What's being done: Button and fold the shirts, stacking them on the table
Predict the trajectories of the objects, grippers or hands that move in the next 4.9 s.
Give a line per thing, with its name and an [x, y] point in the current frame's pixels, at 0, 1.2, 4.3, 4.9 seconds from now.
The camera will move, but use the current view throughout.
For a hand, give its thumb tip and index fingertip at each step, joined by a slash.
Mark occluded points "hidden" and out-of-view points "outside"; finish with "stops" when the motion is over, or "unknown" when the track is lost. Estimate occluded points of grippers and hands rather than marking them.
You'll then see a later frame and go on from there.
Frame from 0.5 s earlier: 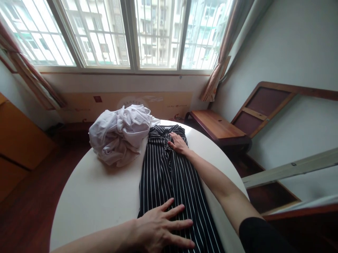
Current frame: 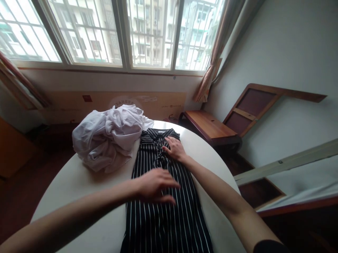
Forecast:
black pinstriped garment: [164, 204] [164, 204] [168, 192] [165, 188]
left hand: [173, 201]/[181, 187] [160, 141]/[154, 134] unknown
right hand: [163, 147]/[165, 138] [170, 137]/[173, 130] [186, 147]/[186, 149] [165, 159]/[164, 149]

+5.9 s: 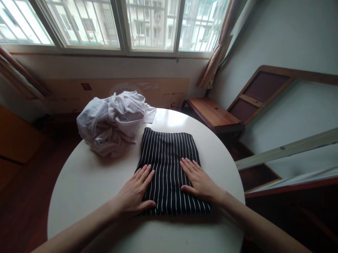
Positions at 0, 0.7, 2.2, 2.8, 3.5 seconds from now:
black pinstriped garment: [169, 170] [169, 170] [169, 170] [179, 149] [188, 130]
left hand: [154, 205]/[155, 172] [161, 146]/[154, 137] [155, 208]/[156, 177] [172, 180]/[172, 160] [188, 153]/[184, 139]
right hand: [182, 189]/[180, 164] [168, 144]/[175, 136] [179, 211]/[175, 177] [198, 179]/[190, 164] [204, 152]/[200, 141]

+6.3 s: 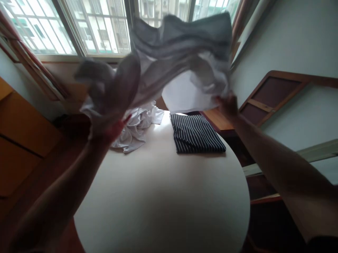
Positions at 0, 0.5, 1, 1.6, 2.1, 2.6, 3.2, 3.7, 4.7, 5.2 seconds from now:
white button-up shirt: [166, 67] [150, 145] [156, 151] [162, 174] [164, 173] [162, 174] [159, 164] [162, 140] [164, 147] [163, 145]
left hand: [103, 104]/[117, 100] [151, 201]/[165, 196] [141, 173]/[144, 176] [142, 147]/[143, 140] [145, 169]/[148, 170] [152, 136]/[149, 137] [131, 100]/[129, 102] [124, 101]/[119, 100] [143, 140]/[143, 142] [112, 122]/[111, 121]
right hand: [217, 95]/[217, 92] [191, 134]/[187, 128] [200, 172]/[195, 174] [188, 174]/[182, 169] [198, 135]/[196, 136] [181, 175]/[177, 169] [190, 174]/[181, 164] [205, 119]/[206, 112] [211, 163]/[205, 156] [225, 152]/[227, 151]

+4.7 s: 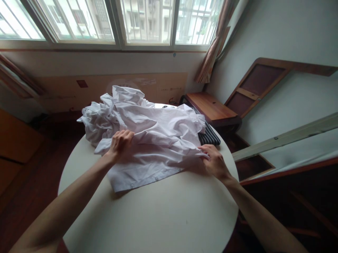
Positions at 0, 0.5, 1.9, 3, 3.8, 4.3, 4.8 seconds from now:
white button-up shirt: [156, 143] [156, 141] [151, 139] [159, 148] [187, 163] [187, 170] [192, 175]
left hand: [132, 137]/[133, 139] [93, 120]/[92, 119] [152, 139]/[153, 136] [199, 210]/[204, 211] [151, 149]/[149, 150] unknown
right hand: [204, 155]/[198, 148] [217, 143]/[219, 141] [187, 148]/[182, 134] [189, 140]/[182, 143] [225, 129]/[219, 124] [176, 113]/[172, 109] [191, 131]/[180, 126]

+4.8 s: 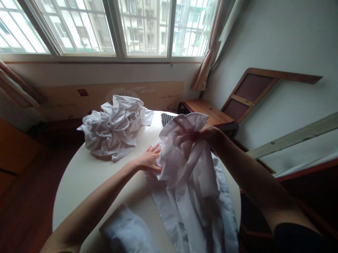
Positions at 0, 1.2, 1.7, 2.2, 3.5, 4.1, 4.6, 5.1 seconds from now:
white button-up shirt: [190, 183] [158, 178] [158, 173] [158, 145] [158, 166] [155, 170] [159, 160] [161, 176]
left hand: [162, 171]/[167, 156] [121, 140]/[116, 137] [128, 121]/[124, 123] [118, 98]/[112, 99] [128, 222]/[127, 227] [93, 195]/[101, 186] [46, 150]/[45, 148] [105, 179]/[100, 175]
right hand: [188, 138]/[178, 134] [174, 128]/[180, 122] [185, 133]/[185, 133] [185, 102]/[188, 94] [226, 104]/[218, 104] [185, 221]/[172, 201] [214, 222]/[218, 222] [181, 212]/[172, 201]

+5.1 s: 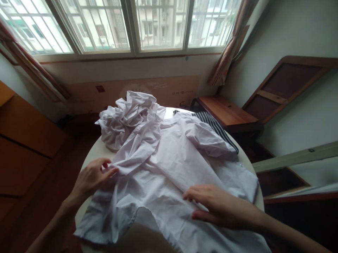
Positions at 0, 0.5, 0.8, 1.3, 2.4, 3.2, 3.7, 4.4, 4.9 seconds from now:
white button-up shirt: [172, 176] [171, 172] [172, 172] [175, 175] [177, 183] [180, 184] [186, 183] stops
left hand: [118, 173]/[114, 168] [115, 166]/[110, 166] [105, 145]/[103, 150] [126, 168]/[127, 165] unknown
right hand: [194, 219]/[183, 205] [122, 229]/[111, 199] [128, 232]/[118, 221] [138, 218]/[135, 208] [172, 139]/[165, 137] [167, 145]/[165, 145] [186, 132]/[185, 133] [205, 174]/[204, 172] [212, 169]/[212, 166]

